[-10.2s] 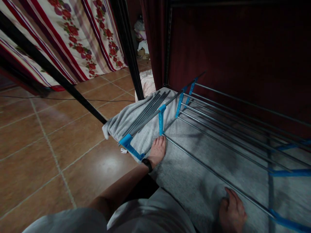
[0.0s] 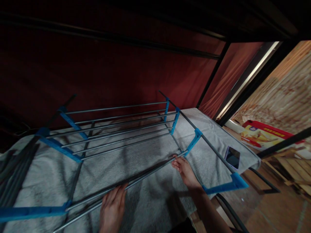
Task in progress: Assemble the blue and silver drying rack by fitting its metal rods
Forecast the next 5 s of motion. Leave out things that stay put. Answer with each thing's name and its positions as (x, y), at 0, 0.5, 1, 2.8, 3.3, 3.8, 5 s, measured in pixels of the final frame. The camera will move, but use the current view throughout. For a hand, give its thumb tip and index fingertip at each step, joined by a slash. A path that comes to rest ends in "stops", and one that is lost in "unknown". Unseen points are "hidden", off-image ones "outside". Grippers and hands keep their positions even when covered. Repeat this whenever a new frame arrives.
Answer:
silver metal rod: (141, 179) (140, 179) (142, 177) (144, 177) (145, 177) (147, 174) (150, 173)
left hand: (123, 194)/(127, 185) (125, 192)/(127, 184) (124, 192)/(130, 183) (128, 189)/(132, 180) (127, 188)/(132, 179) (126, 188)/(131, 179) (124, 199)/(129, 186)

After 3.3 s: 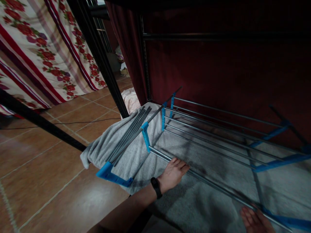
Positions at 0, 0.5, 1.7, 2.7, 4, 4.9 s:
silver metal rod: (203, 179) (202, 178) (213, 182) (201, 179) (202, 179) (199, 175)
left hand: (184, 171)/(190, 168) (184, 171)/(190, 168) (181, 176)/(188, 172) (184, 175)/(187, 171) (182, 175)/(191, 168) (141, 137)/(149, 140)

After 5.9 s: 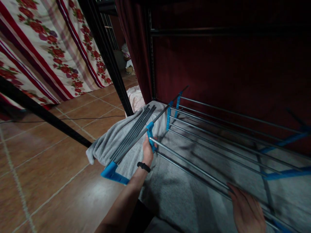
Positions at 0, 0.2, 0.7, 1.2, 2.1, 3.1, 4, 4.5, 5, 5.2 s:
blue and silver drying rack: (207, 146) (206, 147) (207, 146) (207, 146) (207, 146) (207, 146) (213, 148) (211, 149) stops
silver metal rod: (204, 173) (199, 170) (205, 164) (213, 164) (215, 170) (220, 167) (218, 167) (221, 168) (218, 166) (218, 166)
left hand: (147, 135)/(155, 140) (146, 134)/(154, 138) (150, 144)/(146, 142) unknown
right hand: (231, 198)/(229, 185) (228, 193)/(227, 181) (240, 186)/(233, 174) (246, 181)/(237, 168) (247, 187)/(237, 176) outside outside unknown

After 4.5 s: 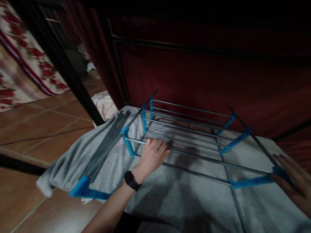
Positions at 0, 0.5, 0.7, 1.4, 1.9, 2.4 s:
left hand: (168, 150)/(165, 150) (170, 151)/(166, 148) (169, 151)/(166, 147) (99, 134)/(106, 131) (129, 125)/(134, 132) (130, 126)/(134, 133)

